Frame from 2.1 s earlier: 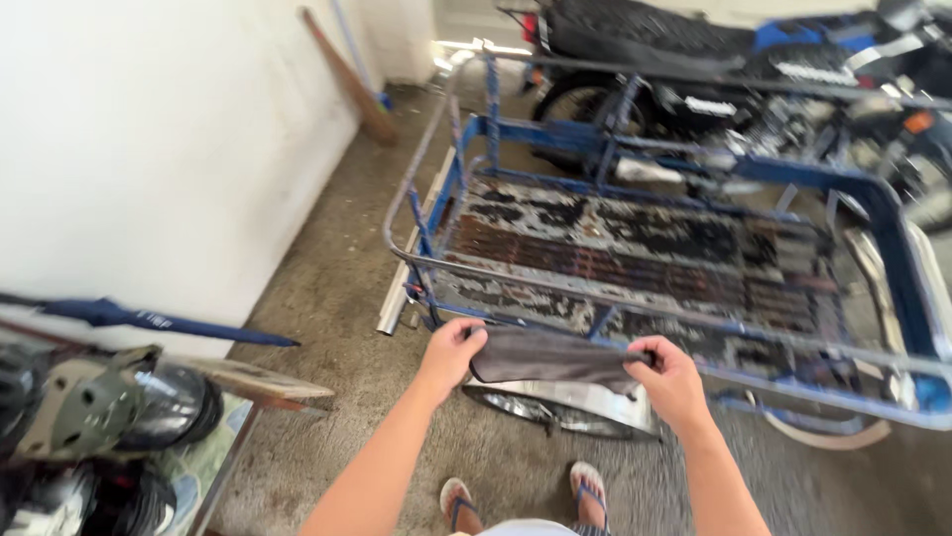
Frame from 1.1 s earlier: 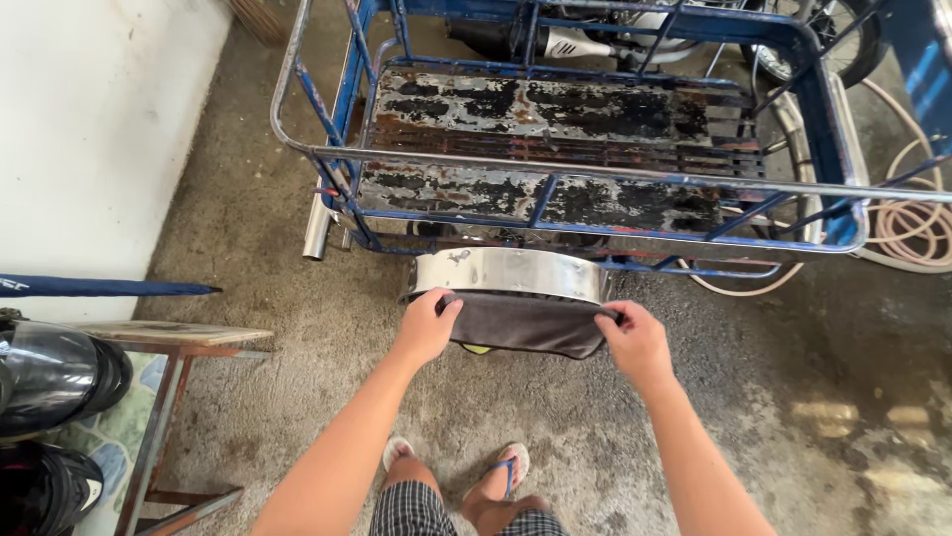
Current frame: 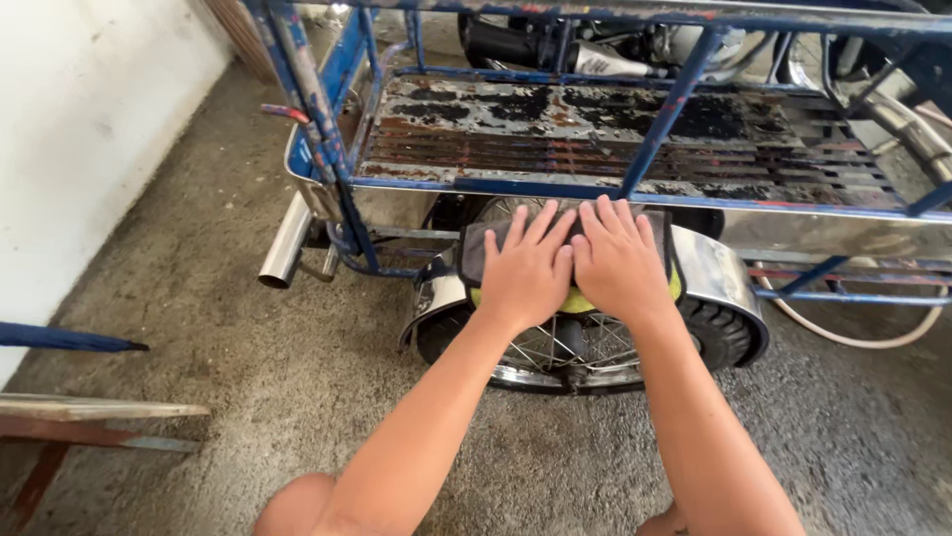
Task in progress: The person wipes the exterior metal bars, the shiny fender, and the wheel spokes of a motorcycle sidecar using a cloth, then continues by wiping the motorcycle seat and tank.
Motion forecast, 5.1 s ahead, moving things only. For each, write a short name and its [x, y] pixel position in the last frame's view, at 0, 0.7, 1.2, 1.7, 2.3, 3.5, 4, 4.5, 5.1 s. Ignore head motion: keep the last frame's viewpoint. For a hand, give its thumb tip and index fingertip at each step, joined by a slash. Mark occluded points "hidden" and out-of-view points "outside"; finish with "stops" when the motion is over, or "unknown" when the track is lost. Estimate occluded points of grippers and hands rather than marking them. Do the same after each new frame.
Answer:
gray and yellow cloth: [571, 261] [527, 277] [526, 275] [458, 297] [423, 320] [570, 328] [584, 446] [576, 409] [540, 334]
left hand: [564, 248]/[566, 210] [484, 281]/[479, 247] [592, 270]/[566, 215] [453, 263]/[446, 249] [407, 287]/[422, 278] [534, 316]/[533, 279] [597, 418]/[603, 415] [574, 406]/[594, 405] [510, 352]/[495, 354]
right hand: [578, 240]/[585, 204] [620, 236]/[625, 219] [623, 226]/[627, 222] [626, 232]/[626, 232] [622, 228]/[625, 234] [632, 374]/[629, 365] [623, 413]/[617, 401] [585, 399]/[579, 394] [588, 318]/[600, 314]

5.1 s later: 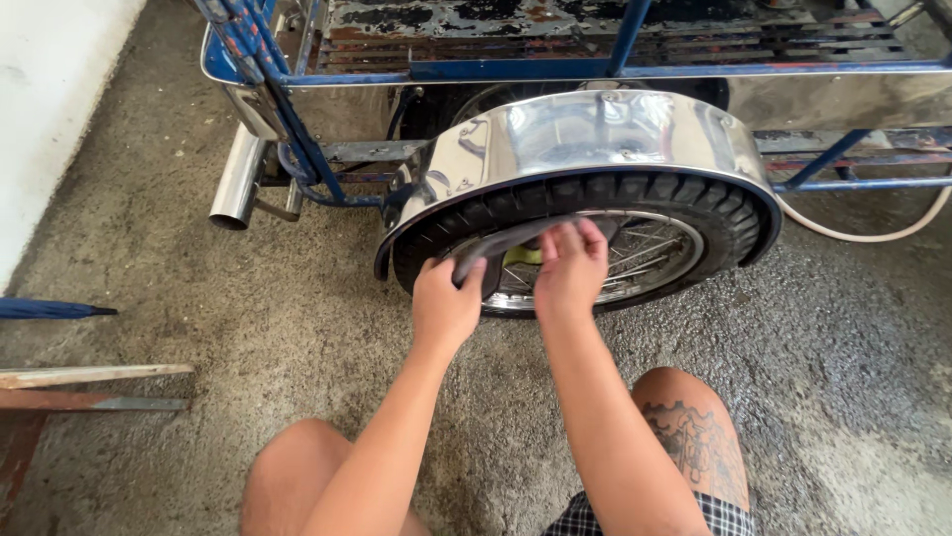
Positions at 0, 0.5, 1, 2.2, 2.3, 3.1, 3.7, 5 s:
gray and yellow cloth: [513, 246] [501, 251] [479, 256] [652, 239] [657, 240] [640, 244] [657, 254] [601, 264]
left hand: [480, 263]/[467, 269] [469, 262]/[469, 283] [446, 262]/[458, 268] [647, 216]/[640, 223] [655, 220]/[647, 228] [663, 243]/[644, 260] [654, 266]/[653, 275] [463, 283]/[460, 279]
right hand: [564, 227]/[578, 223] [545, 229]/[561, 221] [463, 247]/[473, 240] [685, 249]/[692, 253] [683, 249]/[689, 253] [650, 249]/[640, 249] [699, 251]/[690, 247] [629, 251]/[638, 246]

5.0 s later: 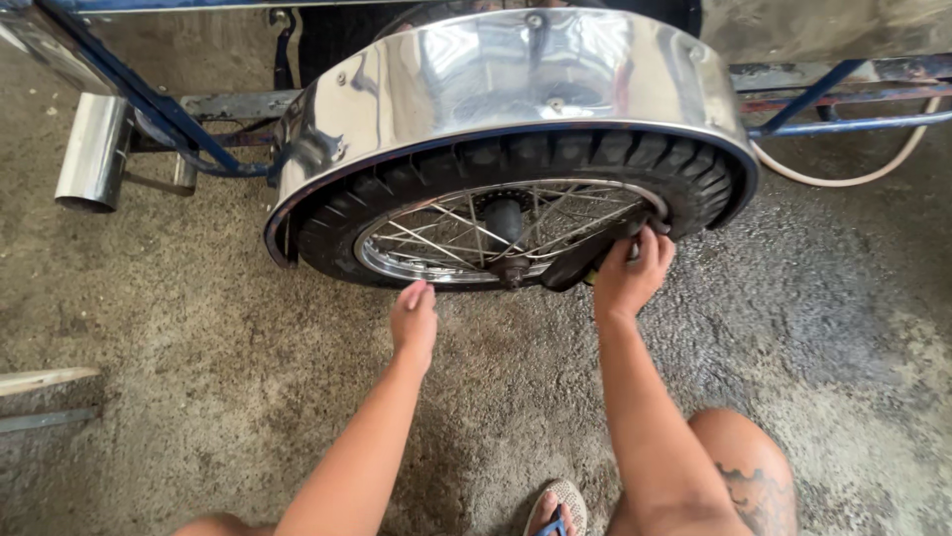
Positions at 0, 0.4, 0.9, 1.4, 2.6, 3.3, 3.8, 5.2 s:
gray and yellow cloth: [595, 253] [572, 250] [558, 257] [519, 271] [344, 310] [465, 278] [665, 264] [673, 224]
left hand: [430, 290]/[426, 282] [382, 284]/[378, 276] [393, 275]/[391, 266] [406, 274]/[400, 263] [353, 330]/[319, 323] [463, 310]/[418, 291] [637, 288]/[609, 282] [682, 254]/[679, 228]
right hand: [628, 235]/[638, 227] [607, 227]/[612, 225] [583, 222]/[588, 224] [537, 234]/[543, 234] [365, 281]/[362, 284] [507, 242]/[473, 241] [705, 243]/[706, 243] [693, 225]/[702, 233]

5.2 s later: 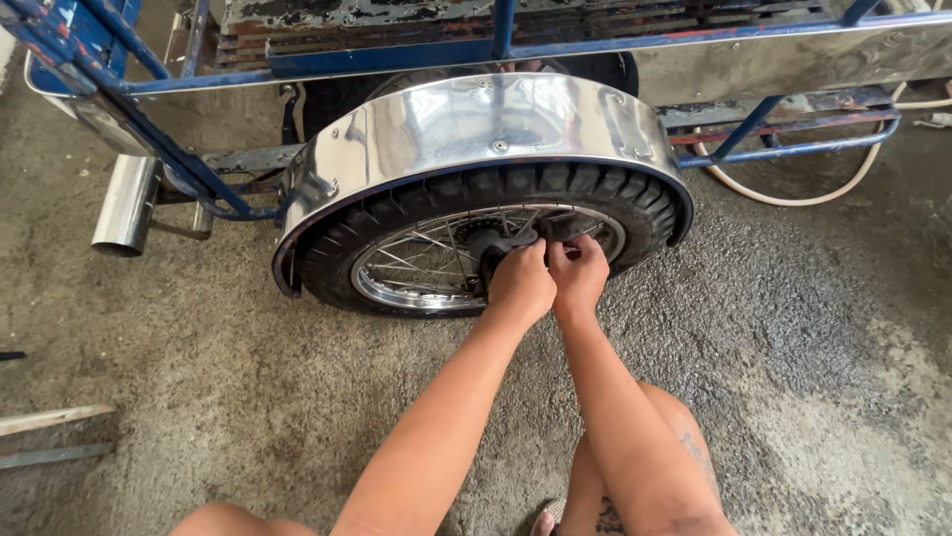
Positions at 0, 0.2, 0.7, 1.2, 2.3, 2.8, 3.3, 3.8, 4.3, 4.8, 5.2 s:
gray and yellow cloth: [538, 238] [538, 247] [559, 233] [491, 242] [311, 318] [333, 323] [333, 344] [359, 326] [399, 301] [412, 296] [406, 305]
left hand: [540, 264]/[543, 241] [544, 267]/[543, 247] [553, 249]/[551, 239] [481, 284]/[470, 289] [308, 329]/[307, 330] [355, 326]/[353, 318] [339, 373]/[343, 380] [322, 331]/[315, 316] [352, 328]/[344, 316] [359, 325]/[353, 314] [357, 308]/[348, 295]
right hand: [557, 238]/[569, 246] [569, 254]/[571, 263] [576, 244]/[570, 250] [493, 257]/[507, 246] [314, 332]/[322, 321] [330, 356]/[339, 338] [340, 377]/[352, 364] [359, 326]/[363, 316] [424, 299]/[424, 290] [442, 289]/[431, 282] [441, 291]/[435, 287]

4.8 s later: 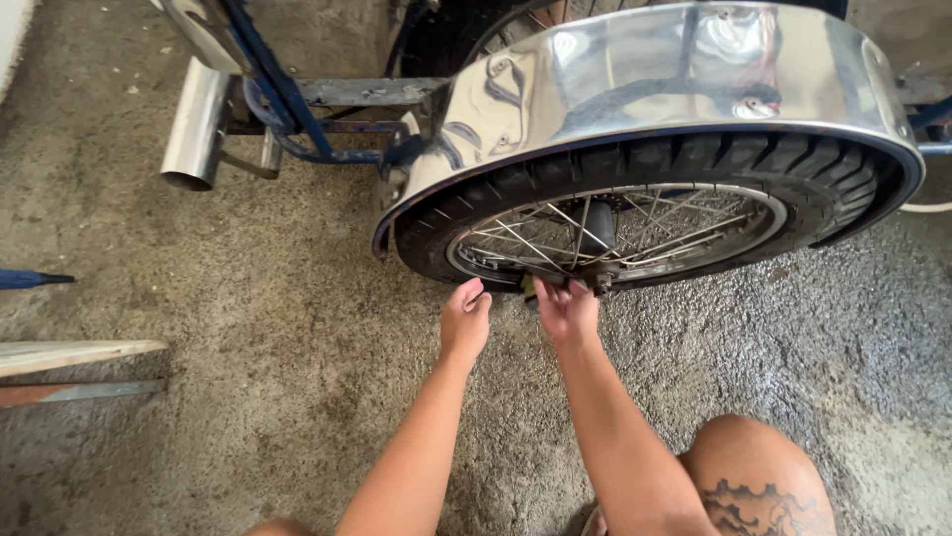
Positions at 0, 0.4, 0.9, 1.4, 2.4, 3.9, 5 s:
gray and yellow cloth: [538, 280] [516, 286] [596, 306] [587, 292] [691, 319] [528, 479] hidden
left hand: [487, 296]/[479, 281] [487, 277]/[475, 259] [458, 251]/[470, 256] [459, 251]/[467, 259] [487, 279]/[492, 288] [328, 358]/[354, 347] unknown
right hand: [575, 282]/[563, 271] [560, 283]/[554, 276] [624, 297]/[626, 289] [581, 295]/[585, 284] [743, 324]/[736, 320] [794, 486]/[701, 326] outside

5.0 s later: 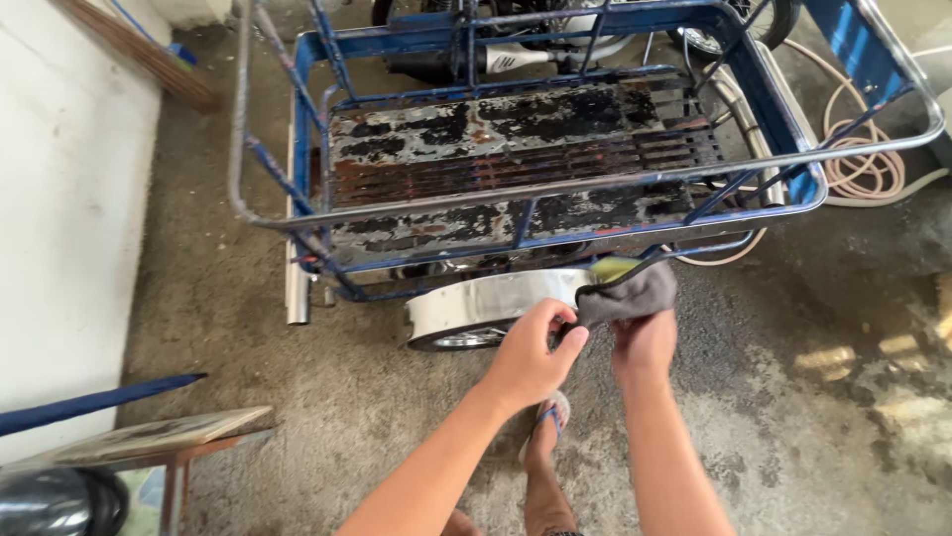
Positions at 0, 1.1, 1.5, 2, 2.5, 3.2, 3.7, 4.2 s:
gray and yellow cloth: [625, 290] [516, 203] [437, 222] [363, 231] [411, 215] [653, 173] [675, 180] [505, 182]
left hand: [578, 331]/[567, 318] [447, 225]/[427, 204] [310, 228]/[286, 215] [302, 226]/[304, 210] [325, 221]/[313, 219] [512, 184]/[500, 176] [539, 168]/[534, 166] [448, 201]/[437, 190]
right hand: [660, 284]/[642, 267] [484, 208]/[489, 209] [403, 218]/[410, 221] [334, 241]/[341, 236] [392, 225]/[398, 221] [636, 177]/[643, 180] [647, 180]/[652, 185] [482, 175]/[487, 175]

